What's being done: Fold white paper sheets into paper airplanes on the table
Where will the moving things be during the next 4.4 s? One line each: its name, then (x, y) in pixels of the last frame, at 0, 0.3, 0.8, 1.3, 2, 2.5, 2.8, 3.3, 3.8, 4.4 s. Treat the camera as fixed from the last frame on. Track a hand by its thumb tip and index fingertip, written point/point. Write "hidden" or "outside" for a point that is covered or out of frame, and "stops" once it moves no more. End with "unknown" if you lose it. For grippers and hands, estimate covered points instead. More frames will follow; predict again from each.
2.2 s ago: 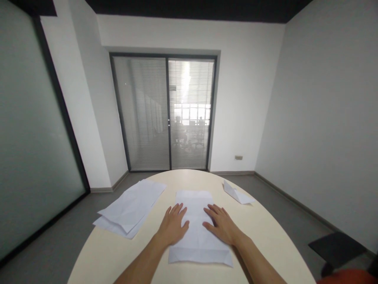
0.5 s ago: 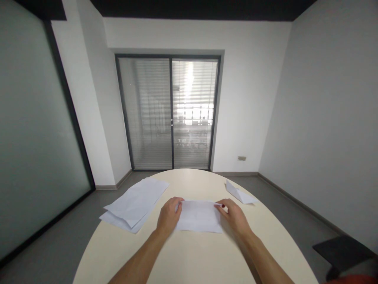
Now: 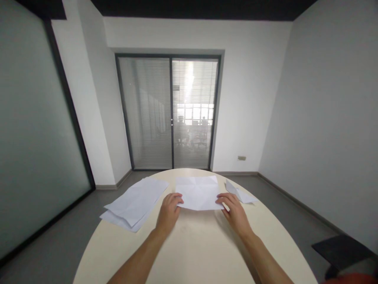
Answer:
white paper sheet: (198, 194) (199, 209) (203, 230) (202, 231) (200, 235) (199, 236) (199, 234) (197, 233) (195, 231) (195, 230)
left hand: (176, 208)/(183, 205) (181, 221)/(189, 218) (197, 229)/(199, 237) (191, 223)/(191, 209) (192, 227)/(195, 211) (188, 218)/(194, 211) (186, 217)/(193, 207) (195, 225)/(195, 211) (192, 223)/(191, 208) (191, 222)/(192, 207)
right hand: (223, 208)/(217, 205) (220, 220)/(212, 212) (209, 223)/(204, 214) (210, 221)/(207, 215) (206, 223)/(202, 210) (207, 220)/(201, 211) (209, 217)/(202, 211) (198, 227)/(196, 212) (198, 226)/(198, 209) (198, 225)/(197, 209)

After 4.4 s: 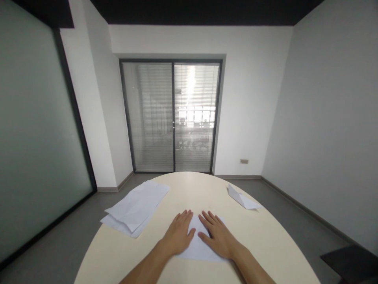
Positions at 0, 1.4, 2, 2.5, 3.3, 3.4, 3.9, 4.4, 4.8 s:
white paper sheet: (197, 238) (203, 230) (198, 223) (198, 221) (198, 219) (198, 218) stops
left hand: (193, 229)/(193, 213) (202, 239)/(201, 221) (186, 221)/(192, 214) (197, 237)/(196, 219) (199, 238)/(197, 219) (199, 236)/(197, 220) (196, 226)/(197, 219) (194, 222)/(196, 218) (194, 229)/(199, 219)
right hand: (200, 233)/(199, 215) (207, 224)/(211, 210) (211, 225)/(208, 212) (207, 252)/(206, 216) (205, 249)/(202, 220) (205, 246)/(201, 222) (206, 231)/(201, 225) (211, 220)/(208, 224) (212, 219)/(211, 220)

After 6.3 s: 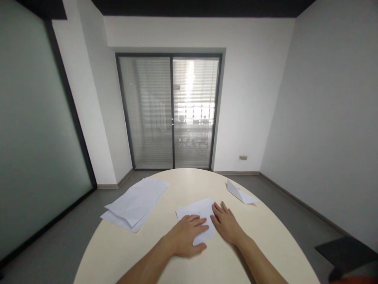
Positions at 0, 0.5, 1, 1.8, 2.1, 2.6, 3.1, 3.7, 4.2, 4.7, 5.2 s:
white paper sheet: (198, 219) (195, 213) (197, 217) (197, 211) (197, 210) (197, 210) (197, 212) stops
left hand: (205, 249)/(210, 228) (203, 233)/(206, 218) (205, 256)/(207, 228) (198, 219)/(201, 223) (192, 212)/(195, 218) (189, 218)/(195, 210) (192, 221)/(196, 216) (185, 214)/(189, 215) (196, 224)/(192, 209) (196, 223)/(190, 208) (193, 220)/(194, 212)
right hand: (212, 216)/(212, 206) (204, 232)/(200, 212) (209, 222)/(205, 212) (205, 224)/(202, 219) (206, 221)/(204, 224) (206, 221)/(200, 216) (204, 234)/(199, 233) (204, 236)/(196, 232) (204, 226)/(198, 220) (203, 232)/(200, 216) (206, 223)/(203, 212)

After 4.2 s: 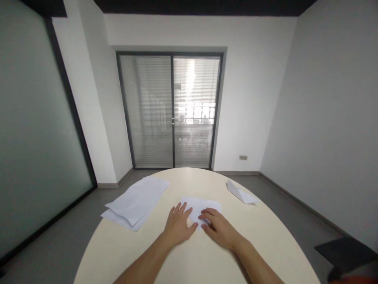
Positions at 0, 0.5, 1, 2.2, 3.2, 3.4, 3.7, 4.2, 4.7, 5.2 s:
white paper sheet: (199, 211) (199, 212) (199, 213) (201, 219) (200, 214) (201, 215) (201, 215) (200, 215) (200, 212) (201, 209)
left hand: (196, 224)/(192, 209) (196, 223)/(190, 208) (194, 220)/(194, 212) (191, 220)/(190, 209) (195, 221)/(198, 218) (195, 222)/(198, 217) (195, 223)/(198, 217) (196, 226)/(197, 216) (194, 221)/(197, 217) (191, 213)/(194, 213)
right hand: (204, 226)/(199, 220) (203, 232)/(200, 216) (206, 223)/(203, 212) (214, 216)/(210, 210) (201, 226)/(199, 212) (203, 222)/(205, 209) (205, 221)/(206, 207) (203, 237)/(204, 209) (207, 222)/(202, 217) (212, 211)/(211, 215)

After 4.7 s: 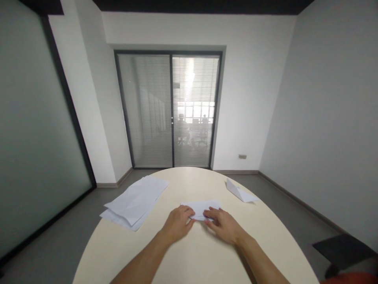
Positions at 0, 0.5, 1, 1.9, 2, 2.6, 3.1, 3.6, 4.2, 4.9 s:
white paper sheet: (200, 211) (201, 208) (202, 203) (202, 215) (201, 215) (200, 214) (201, 213) (202, 215) (205, 217) (207, 218)
left hand: (193, 220)/(196, 216) (190, 212)/(193, 212) (185, 202)/(186, 203) (184, 211)/(185, 212) (185, 211)/(185, 212) (189, 212)/(191, 213) (194, 221)/(198, 215) (195, 223)/(198, 217) (193, 221)/(200, 216) (192, 222)/(198, 216)
right hand: (206, 221)/(201, 216) (211, 210)/(210, 214) (216, 206)/(214, 201) (216, 209)/(214, 206) (212, 212)/(208, 206) (203, 222)/(200, 209) (205, 219)/(204, 207) (205, 218)/(204, 207) (217, 212)/(215, 205) (224, 211)/(225, 206)

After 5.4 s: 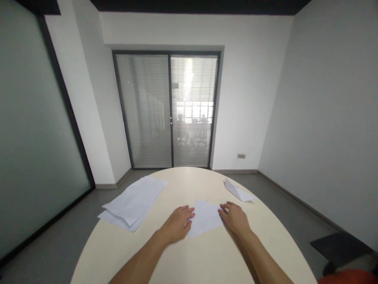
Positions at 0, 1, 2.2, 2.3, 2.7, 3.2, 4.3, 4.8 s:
white paper sheet: (205, 218) (205, 219) (204, 219) (204, 219) (204, 217) (201, 214) (200, 208) (200, 207)
left hand: (189, 223)/(196, 217) (190, 225)/(196, 220) (188, 225)/(195, 220) (186, 225)/(194, 219) (185, 220)/(192, 216) (185, 217)/(191, 215) (189, 217)/(190, 214) (184, 212)/(187, 211)
right hand: (221, 210)/(222, 207) (220, 209)/(223, 208) (221, 210)/(218, 207) (222, 210)/(218, 206) (220, 209)/(219, 211) (215, 213)/(214, 217) (216, 217)/(214, 218) (222, 215)/(216, 213)

